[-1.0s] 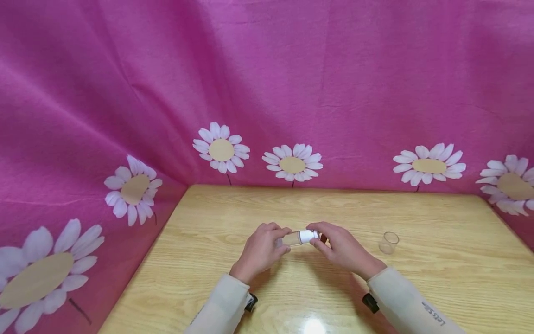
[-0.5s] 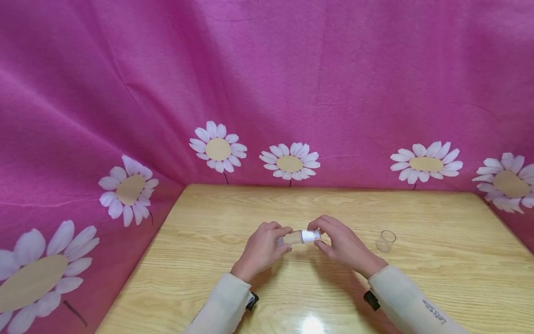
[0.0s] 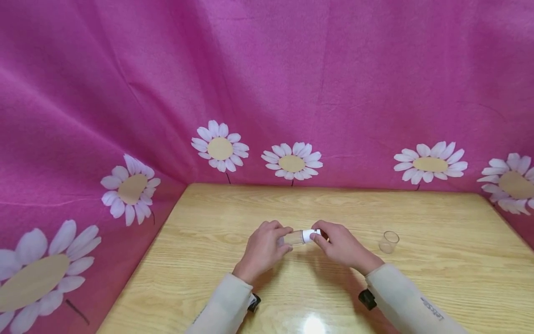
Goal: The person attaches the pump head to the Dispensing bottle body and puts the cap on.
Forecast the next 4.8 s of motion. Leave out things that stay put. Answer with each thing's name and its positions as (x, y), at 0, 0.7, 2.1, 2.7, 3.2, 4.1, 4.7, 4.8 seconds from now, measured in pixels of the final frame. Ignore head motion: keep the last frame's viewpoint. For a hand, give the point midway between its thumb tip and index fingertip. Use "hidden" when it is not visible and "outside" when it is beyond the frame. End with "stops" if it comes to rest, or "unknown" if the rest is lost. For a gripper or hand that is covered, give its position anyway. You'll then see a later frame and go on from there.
clear plastic cap: (389, 241) hidden (387, 244) (387, 244) (391, 227) (372, 230) (360, 230) (359, 231)
right hand: (312, 233) (355, 226) (383, 236) (380, 237) (379, 221) (363, 221) (357, 225) (356, 226)

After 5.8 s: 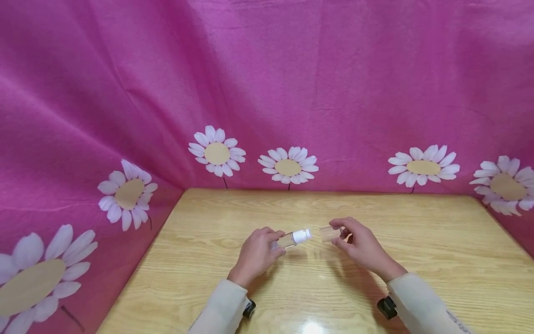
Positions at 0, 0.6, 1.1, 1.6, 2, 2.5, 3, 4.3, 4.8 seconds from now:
clear plastic cap: (330, 233) (322, 231) (321, 231) (318, 233) (314, 234) (311, 236) stops
right hand: (332, 229) (327, 227) (325, 227) (321, 228) (318, 229) (315, 230) (312, 232) stops

